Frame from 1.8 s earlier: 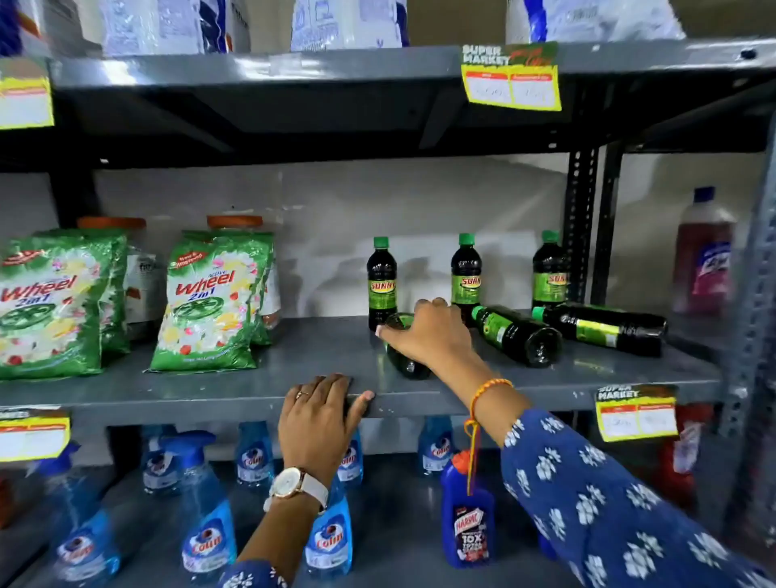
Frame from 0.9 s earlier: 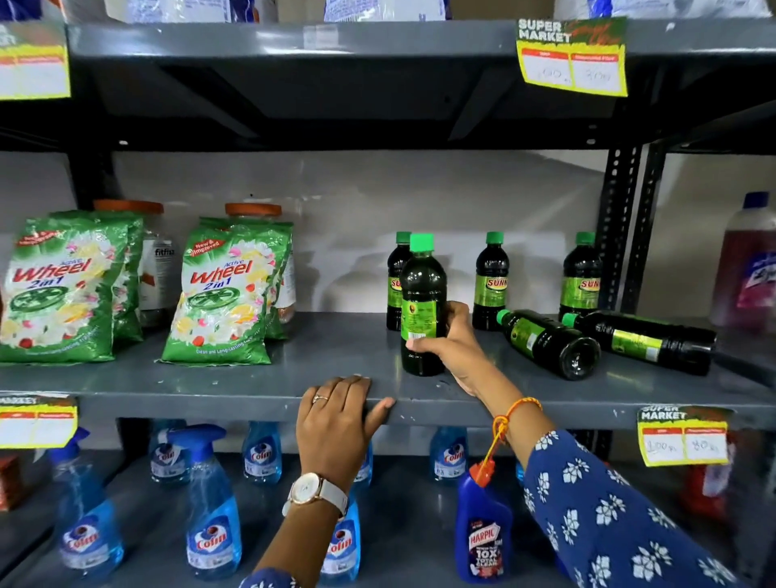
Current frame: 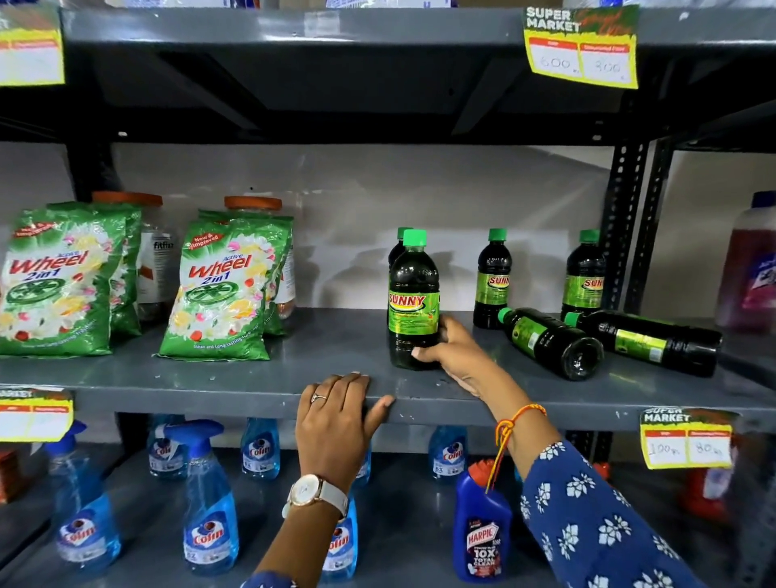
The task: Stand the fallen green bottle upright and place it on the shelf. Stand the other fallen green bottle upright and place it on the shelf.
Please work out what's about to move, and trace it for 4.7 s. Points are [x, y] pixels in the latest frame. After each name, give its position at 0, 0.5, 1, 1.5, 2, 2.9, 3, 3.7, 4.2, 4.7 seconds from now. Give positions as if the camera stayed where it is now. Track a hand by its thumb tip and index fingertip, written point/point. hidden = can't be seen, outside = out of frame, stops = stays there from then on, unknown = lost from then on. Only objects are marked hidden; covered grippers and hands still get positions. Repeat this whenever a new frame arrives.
dark Sunny bottle with green cap: [552, 343] [552, 343] [552, 343] [552, 343] [538, 338] [536, 305] [536, 305] [530, 304] [545, 311] [555, 318]
left hand: [385, 392]/[361, 388] [385, 390]/[361, 387] [385, 392]/[362, 388] [442, 392]/[425, 371] [530, 380]/[500, 392] [516, 380]/[504, 397] stops
right hand: [407, 356]/[415, 327] [398, 355]/[412, 332] [406, 377]/[410, 350] [485, 325]/[511, 299] [521, 348]/[531, 320] [524, 334]/[534, 305] [515, 332]/[536, 305] [517, 339]/[521, 320] [527, 351]/[536, 332] [538, 362]/[548, 341]

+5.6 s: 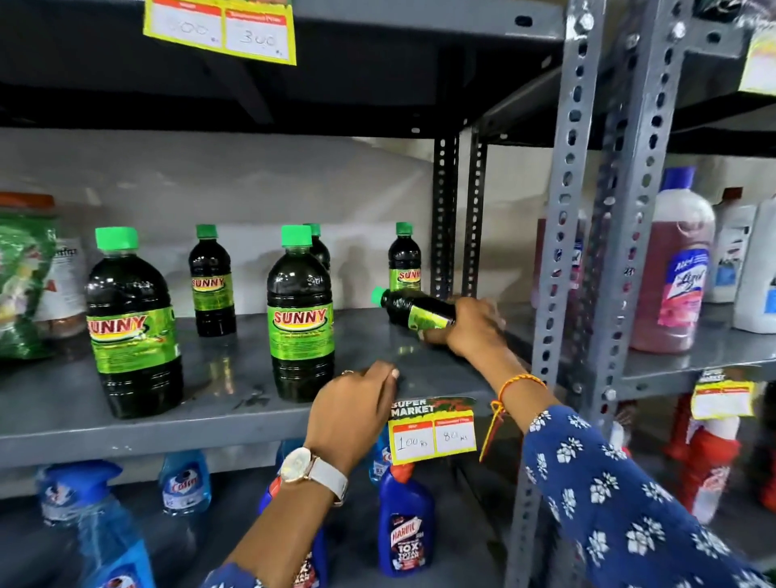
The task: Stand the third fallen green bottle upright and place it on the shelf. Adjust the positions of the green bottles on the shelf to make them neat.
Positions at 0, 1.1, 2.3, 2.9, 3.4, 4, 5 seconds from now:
dark Sunny bottle with green cap: [430, 315] [422, 296] [426, 302] [439, 312] stops
left hand: [396, 371]/[388, 374] [402, 372]/[383, 395] [399, 382]/[382, 402] [400, 386]/[382, 402] [359, 357]/[366, 352] [183, 380]/[110, 374] [175, 385]/[73, 353]
right hand: [422, 331]/[445, 311] [421, 338]/[425, 309] [419, 344]/[433, 317] [432, 357]/[443, 327] [446, 309]/[472, 280] [264, 393]/[329, 345] [260, 387]/[325, 324]

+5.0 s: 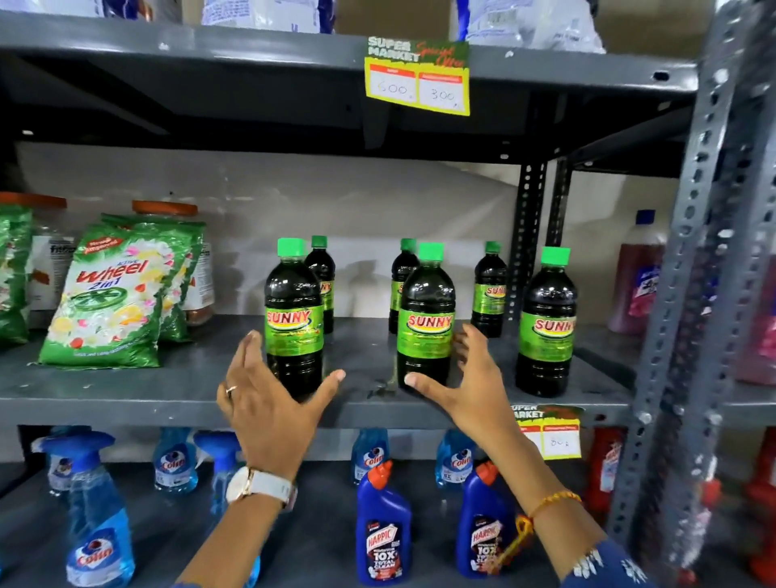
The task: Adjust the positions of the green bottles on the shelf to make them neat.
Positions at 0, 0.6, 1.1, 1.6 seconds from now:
left hand: [340, 370]/[258, 337] [457, 376]/[399, 365] [461, 372]/[402, 365] [466, 374]/[403, 361]
right hand: [406, 378]/[449, 329] [533, 391]/[545, 354] stops

